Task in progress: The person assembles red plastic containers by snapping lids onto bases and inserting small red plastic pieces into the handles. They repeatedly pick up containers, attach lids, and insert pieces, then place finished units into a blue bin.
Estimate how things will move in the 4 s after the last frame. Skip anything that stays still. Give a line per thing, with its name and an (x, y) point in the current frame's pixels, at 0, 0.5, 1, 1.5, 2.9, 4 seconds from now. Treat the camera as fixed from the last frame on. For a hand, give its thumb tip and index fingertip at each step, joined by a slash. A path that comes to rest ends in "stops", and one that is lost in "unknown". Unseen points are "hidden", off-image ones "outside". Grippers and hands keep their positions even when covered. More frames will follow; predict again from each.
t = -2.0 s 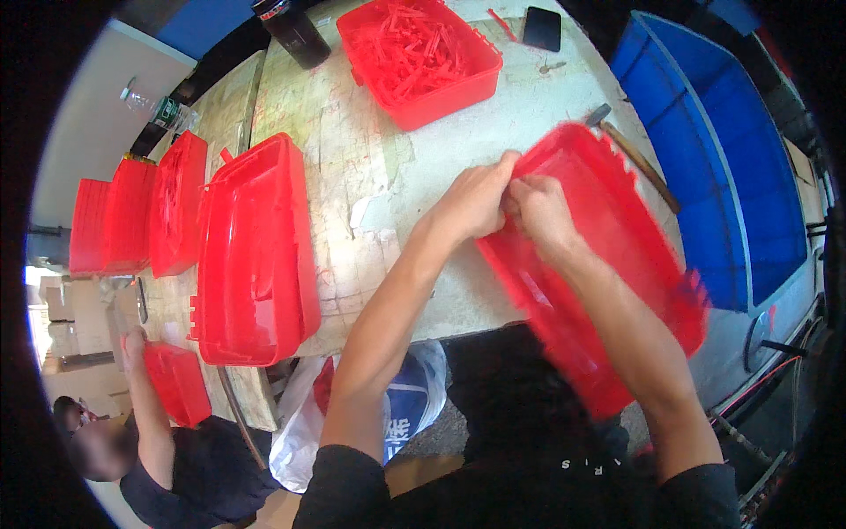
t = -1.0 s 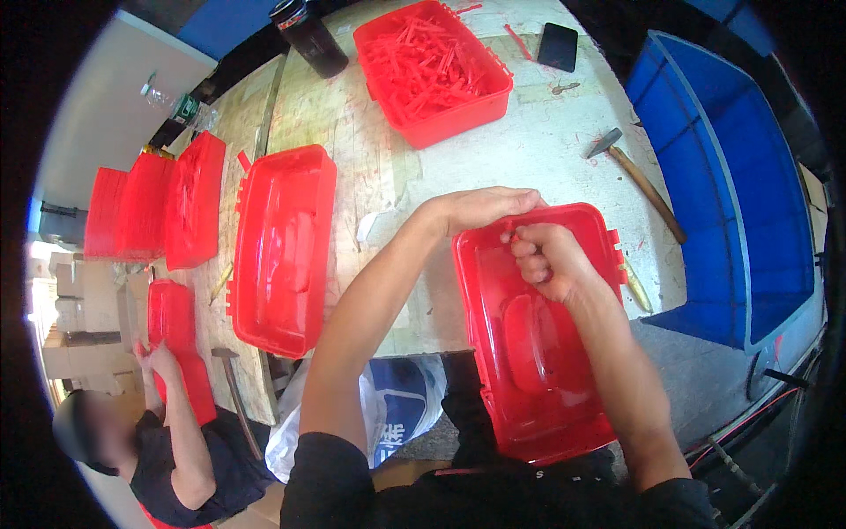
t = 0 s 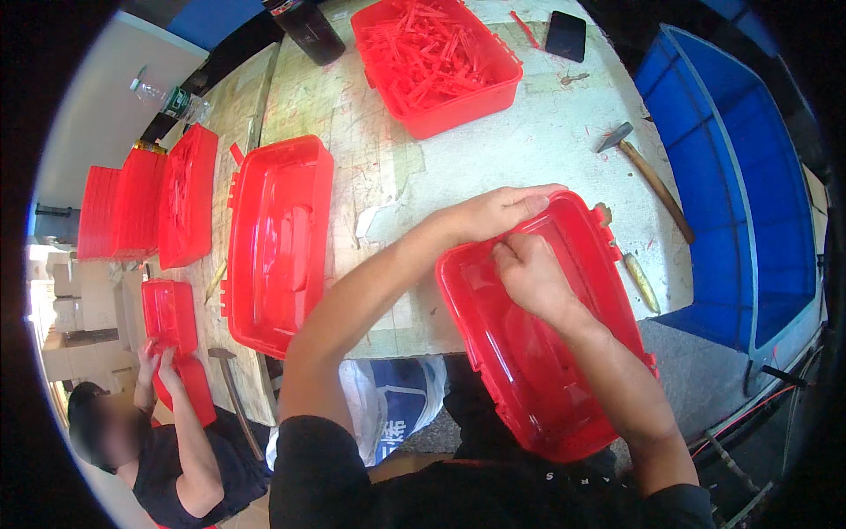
red plastic toolbox lid: (546, 327) (554, 318) (551, 317) (552, 316) (522, 295) (495, 234)
left hand: (548, 199)/(566, 194) (544, 195)/(556, 181) (534, 179)/(540, 165) (533, 186)/(548, 177) (405, 286)/(375, 237) (561, 152)/(565, 117)
right hand: (499, 248)/(499, 255) (491, 246)/(493, 248) (497, 227)/(493, 239) (488, 231)/(478, 236) (457, 39)/(462, 36) (665, 251)/(653, 267)

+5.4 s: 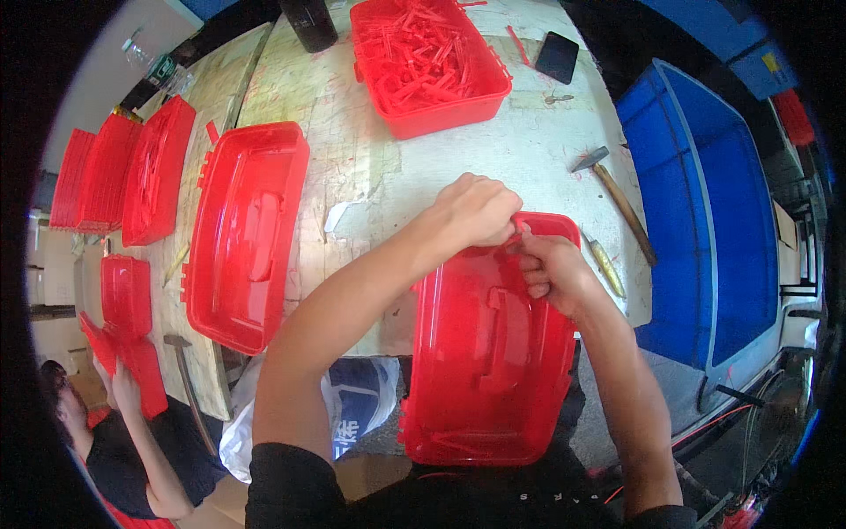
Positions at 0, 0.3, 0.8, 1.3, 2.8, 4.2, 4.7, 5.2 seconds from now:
right hand: (523, 236)/(514, 249) (522, 242)/(519, 257) (529, 235)/(520, 240) (531, 232)/(522, 238) (520, 241)/(514, 249) (523, 233)/(518, 245) (535, 229)/(533, 234) (524, 223)/(521, 234)

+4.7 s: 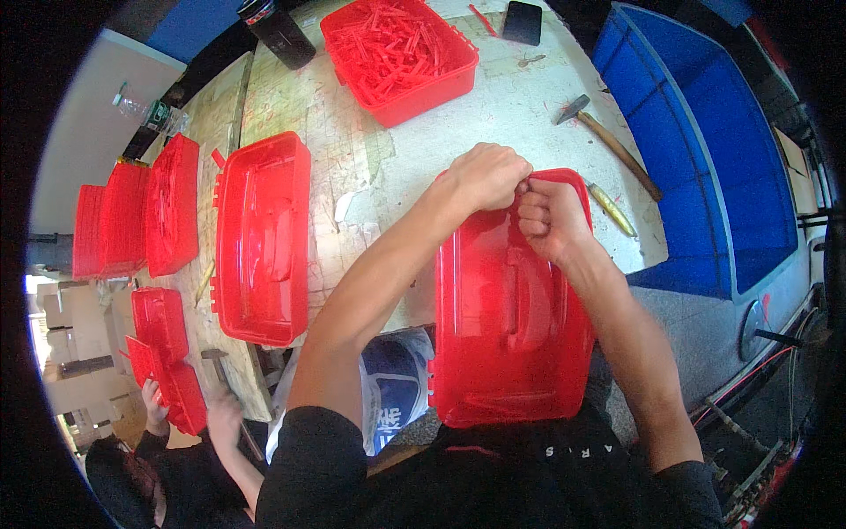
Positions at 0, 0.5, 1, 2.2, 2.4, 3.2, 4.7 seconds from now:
red plastic toolbox lid: (513, 304) (517, 300) (522, 300) (494, 217) (474, 200) (483, 216) (499, 224)
small red plastic strip: (494, 397) (501, 394) (509, 392) (580, 158) (557, 145) (538, 135) (542, 146)
small red plastic strip: hidden hidden hidden hidden hidden (411, 278) (440, 299)
left hand: (504, 183)/(512, 181) (506, 184)/(513, 177) (502, 191)/(530, 174) (400, 274)/(373, 233) (368, 235)/(340, 200) (370, 260)/(374, 227) (401, 267)/(412, 247)
right hand: (530, 182)/(528, 187) (520, 180)/(521, 193) (526, 175)/(527, 184) (509, 284)/(508, 280) (450, 274)/(453, 273) (428, 300)/(434, 299) (448, 328)/(458, 315)

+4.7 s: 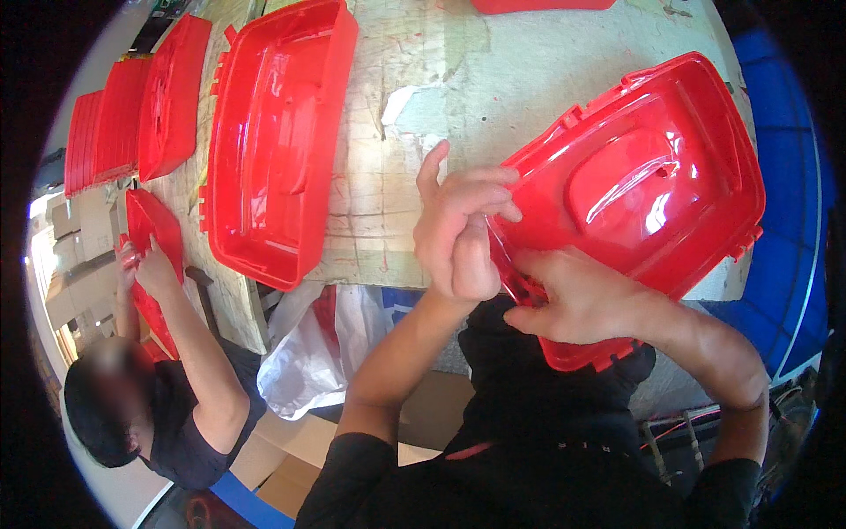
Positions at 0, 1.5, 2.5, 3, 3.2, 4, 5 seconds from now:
red plastic toolbox lid: (628, 205) (630, 245) (624, 242) (625, 228) (586, 182) (592, 184) (602, 180)
small red plastic strip: (720, 139) (732, 188) (725, 175) (722, 155) (647, 73) (645, 63) (661, 60)
left hand: (479, 223)/(502, 197) (480, 243)/(502, 231) (482, 243)/(507, 230) (478, 247)/(512, 226) (474, 328)/(479, 284) (497, 333)/(499, 315) (510, 332)/(504, 312)
right hand: (514, 312)/(526, 293) (516, 326)/(525, 314) (512, 324)/(529, 313) (515, 321)/(528, 308) (509, 341)/(522, 322) (528, 337)/(550, 311) (546, 335)/(572, 314)

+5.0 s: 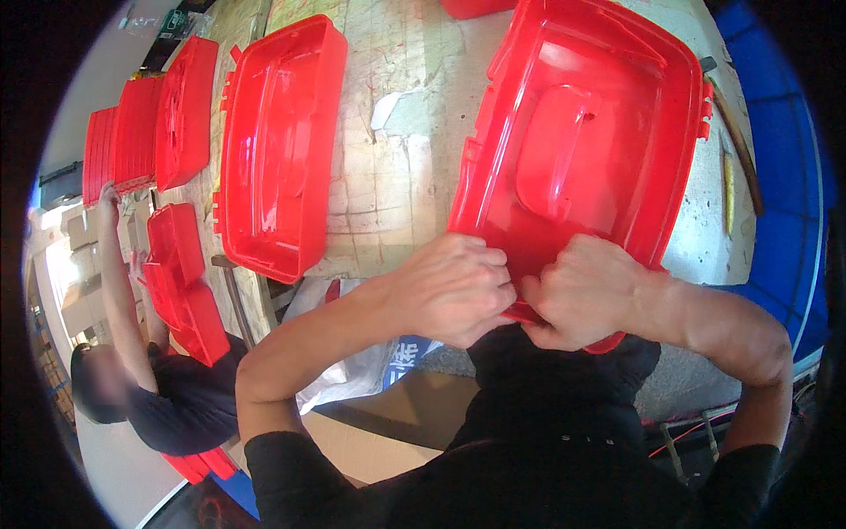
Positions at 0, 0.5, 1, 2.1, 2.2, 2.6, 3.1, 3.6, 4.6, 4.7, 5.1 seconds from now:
red plastic toolbox lid: (582, 165) (588, 162) (597, 159) (616, 168) (588, 156) (616, 233) (544, 223) (570, 275) (580, 270) (581, 270) (587, 271)
small red plastic strip: (627, 40) (635, 40) (640, 39) (691, 69) (660, 53) (641, 148) (583, 285) (515, 390) (525, 391) (523, 391) hidden
small red plastic strip: hidden hidden hidden hidden (661, 311) (695, 271) (730, 247) (630, 137) (639, 145) (645, 161) (646, 150)
left hand: (500, 319)/(492, 299) (506, 316)/(497, 299) (512, 316)/(499, 299) (503, 151)/(485, 120) (486, 143)/(471, 123) (644, 317)/(663, 283) (597, 83)/(598, 60) (604, 145)/(593, 112) (620, 141)/(601, 124) (618, 141)/(601, 125) (613, 135)/(600, 123)
right hand: (535, 322)/(562, 301) (546, 321)/(576, 303) (549, 321)/(576, 297) (593, 315)/(594, 296) (665, 315)/(668, 298) (709, 280)/(683, 271) (730, 257)/(722, 252) (649, 157)/(655, 160) (642, 152)/(645, 169) (642, 150)/(636, 165) (648, 147)/(641, 156)

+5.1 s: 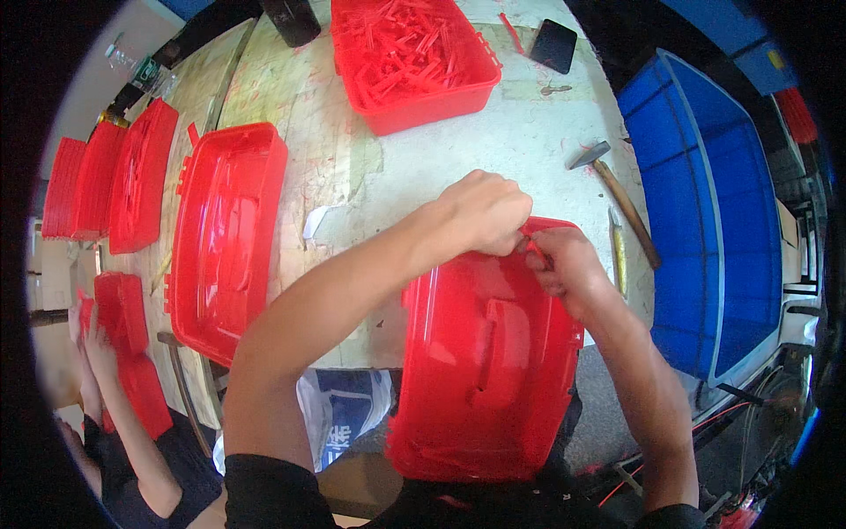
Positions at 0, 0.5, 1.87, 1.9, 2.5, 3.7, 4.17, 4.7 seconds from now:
red plastic toolbox lid: (486, 350) (488, 349) (490, 348) (491, 348) (489, 350) (505, 260) (488, 265) (491, 268)
small red plastic strip: (531, 245) (518, 249) (522, 228) (526, 228) (524, 218) hidden hidden hidden
yellow-handled knife: (617, 254) (617, 254) (617, 254) (617, 254) (617, 254) (607, 305) (599, 261) (604, 282)
left hand: (506, 234)/(494, 224) (501, 232)/(493, 224) (497, 216)/(498, 211) (497, 215)/(498, 211) (501, 225)/(525, 215) (543, 194)/(540, 173) (562, 200)/(550, 184) (564, 197)/(552, 188)
right hand: (534, 241)/(527, 251) (527, 229)/(516, 242) (527, 216)/(517, 232) (528, 215)/(519, 229) (533, 228)/(537, 228) (614, 291)/(604, 297) (603, 239)/(591, 262) (604, 265)/(595, 285)

